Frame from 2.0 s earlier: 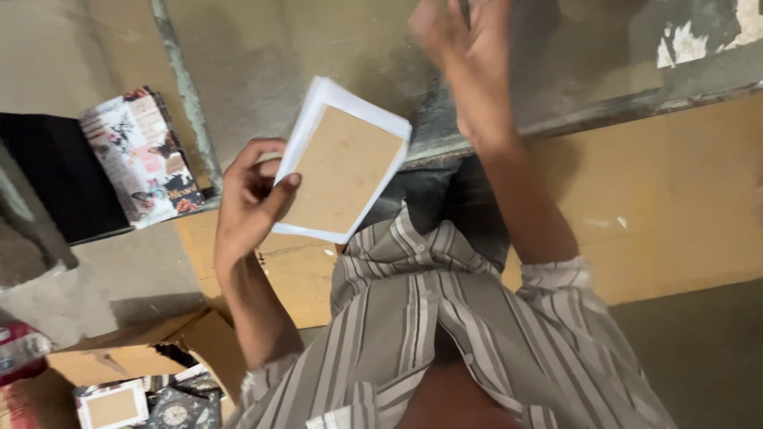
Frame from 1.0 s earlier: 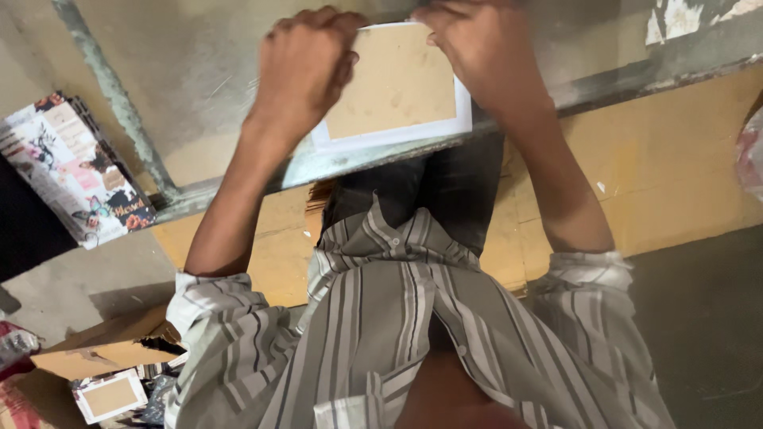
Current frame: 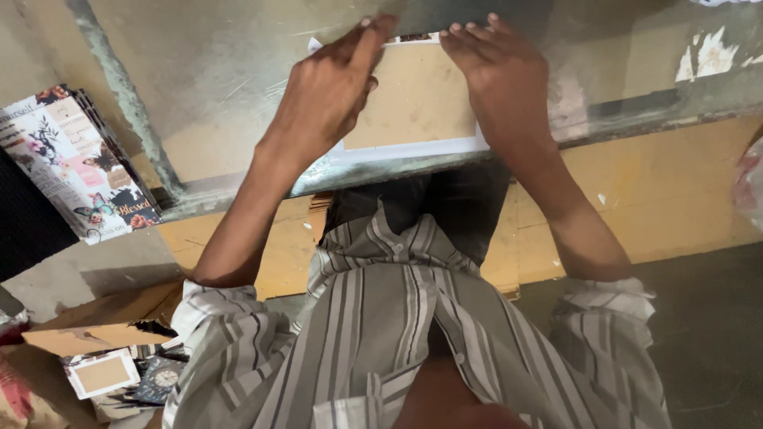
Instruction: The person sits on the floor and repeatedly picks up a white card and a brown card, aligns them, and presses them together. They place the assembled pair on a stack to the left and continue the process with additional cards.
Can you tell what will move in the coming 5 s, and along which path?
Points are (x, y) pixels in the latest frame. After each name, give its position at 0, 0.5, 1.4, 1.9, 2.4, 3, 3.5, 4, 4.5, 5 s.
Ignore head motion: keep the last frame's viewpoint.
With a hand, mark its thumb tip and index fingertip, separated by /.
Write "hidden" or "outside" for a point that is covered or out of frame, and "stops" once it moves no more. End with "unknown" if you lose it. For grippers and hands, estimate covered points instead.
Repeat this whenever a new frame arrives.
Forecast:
brown card with white paper border: (408, 98) (406, 97) (409, 94) (402, 92) (395, 92) (399, 93) (395, 91) (391, 113) (435, 143) (414, 154)
left hand: (361, 82)/(384, 17) (353, 91)/(392, 44) (408, 87)/(389, 45) (370, 103)/(303, 38) (343, 97)/(278, 39) (317, 99)/(303, 24) (327, 93)/(298, 39) (394, 45)/(354, 54) (351, 124)/(384, 30) (377, 136)/(421, 114)
right hand: (470, 56)/(452, 37) (414, 91)/(408, 29) (430, 122)/(488, 29) (422, 115)/(490, 37) (383, 128)/(429, 47) (383, 128)/(432, 46) (387, 126)/(434, 46) (385, 141)/(492, 85) (483, 160)/(486, 153) (458, 142)/(459, 117)

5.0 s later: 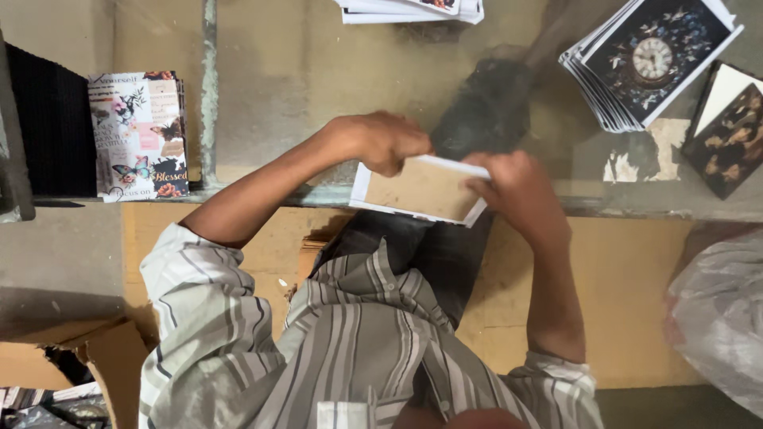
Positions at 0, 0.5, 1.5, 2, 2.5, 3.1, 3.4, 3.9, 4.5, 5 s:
brown card with white paper border: (423, 189) (436, 159) (427, 158) (436, 158) (431, 203) (440, 178) (446, 184) (441, 183) (433, 184) (434, 183)
left hand: (395, 171)/(433, 163) (403, 142)/(421, 122) (433, 188)/(417, 123) (425, 127)/(408, 93) (429, 180)/(421, 184) (427, 117)/(433, 144) (430, 122)/(430, 152) (424, 119)/(420, 150) (423, 125)/(429, 130) (426, 125)/(431, 132)
right hand: (462, 183)/(465, 165) (468, 147)/(463, 131) (420, 177)/(457, 135) (397, 186)/(474, 128) (488, 176)/(518, 147) (508, 152)/(484, 156) (515, 154)/(497, 156) (502, 150)/(483, 157) (486, 150)/(471, 154) (483, 144)/(465, 165)

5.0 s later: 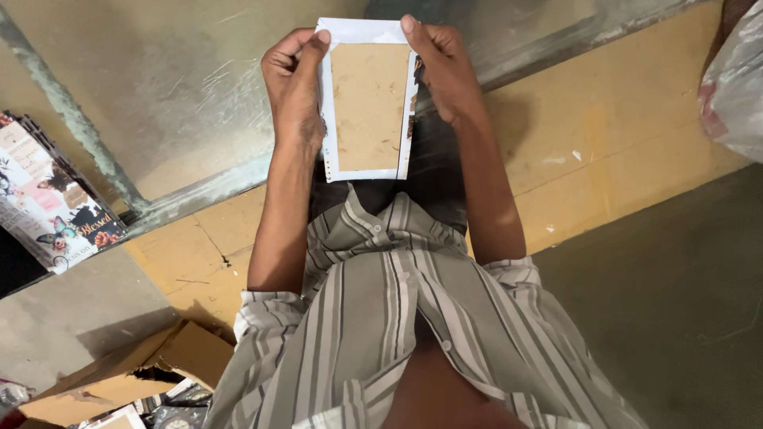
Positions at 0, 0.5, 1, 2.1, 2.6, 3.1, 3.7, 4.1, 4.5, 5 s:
brown card with white paper border: (368, 102) (375, 101) (370, 106) (364, 111) (352, 109) (343, 98) outside (419, 47) (409, 44) (396, 48)
left hand: (323, 32)/(336, 39) (331, 44)/(334, 43) (350, 81)/(341, 19) unknown
right hand: (409, 24)/(401, 61) (404, 44)/(394, 24) (396, 53)/(395, 39) (370, 101)/(393, 48) (370, 105)/(436, 30) (341, 141)/(404, 28) (473, 49)/outside (440, 47)/(442, 25) (494, 13)/(473, 20) outside

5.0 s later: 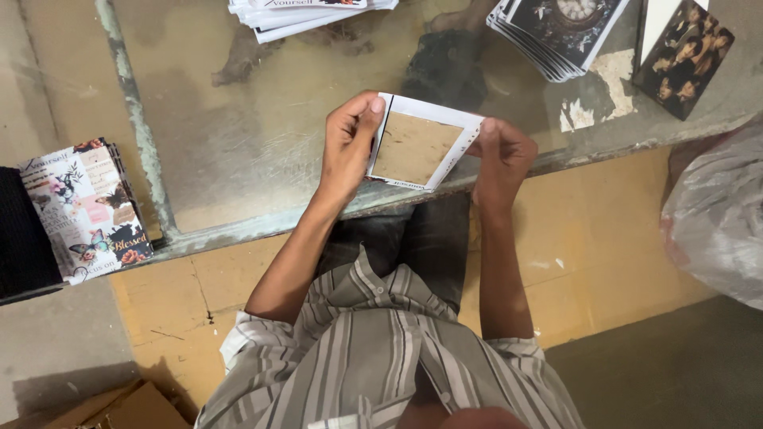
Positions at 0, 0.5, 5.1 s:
brown card with white paper border: (417, 144) (420, 145) (69, 212)
left hand: (379, 99)/(398, 113) (380, 101)/(395, 117) (301, 84)/(294, 75)
right hand: (493, 121)/(472, 120) (478, 119)/(466, 119) (391, 194)/(410, 162)

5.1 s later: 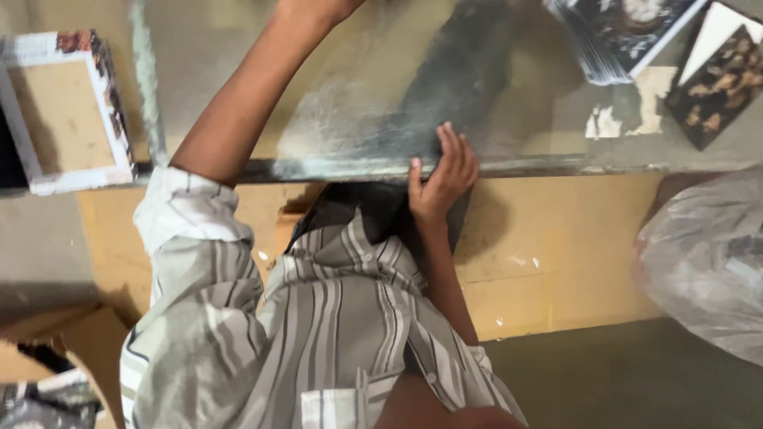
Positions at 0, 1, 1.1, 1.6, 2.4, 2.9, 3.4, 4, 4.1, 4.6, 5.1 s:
brown card with white paper border: hidden (410, 154) (412, 143) (421, 115) (431, 108) (447, 105) (439, 151) (445, 122) (442, 122) (446, 116) (433, 126)
left hand: (349, 19)/(343, 8) (384, 142)/(413, 126) (389, 131)/(415, 119) (399, 85)/(422, 64) (385, 69)/(390, 39) (445, 77)/(408, 83) (444, 104)/(475, 50) (423, 94)/(452, 71) (421, 102)/(446, 79) (379, 64)/(380, 56) (444, 89)/(407, 93)
right hand: (414, 159)/(442, 131) (444, 162)/(446, 149) (449, 141)/(452, 127) (463, 108)/(460, 86) (444, 125)/(516, 98) (438, 142)/(540, 128) (473, 171)/(478, 162) (472, 114)/(474, 98) (473, 119)/(474, 103) (456, 148)/(514, 120) (432, 166)/(520, 123)

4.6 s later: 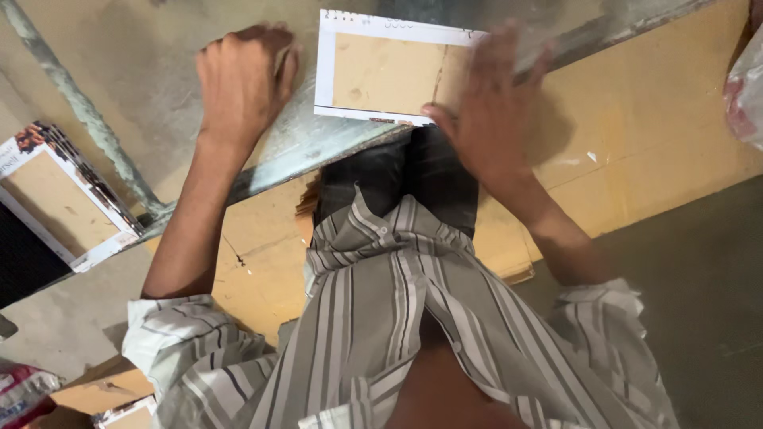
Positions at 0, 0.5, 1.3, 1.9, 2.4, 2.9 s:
brown card with white paper border: (399, 72) (389, 90) (407, 89) (407, 93) (405, 97) (381, 115)
left hand: (294, 52)/(291, 42) (382, 41)/(346, 63) (354, 17)/(379, 51) (356, 10)/(364, 61) (377, 23)/(386, 29) (359, 33)/(372, 21)
right hand: (423, 106)/(486, 36) (408, 132)/(490, 42) (483, 15)/(444, 26) (471, 23)/(451, 44) (455, 32)/(446, 35) (430, 56)/(437, 30)

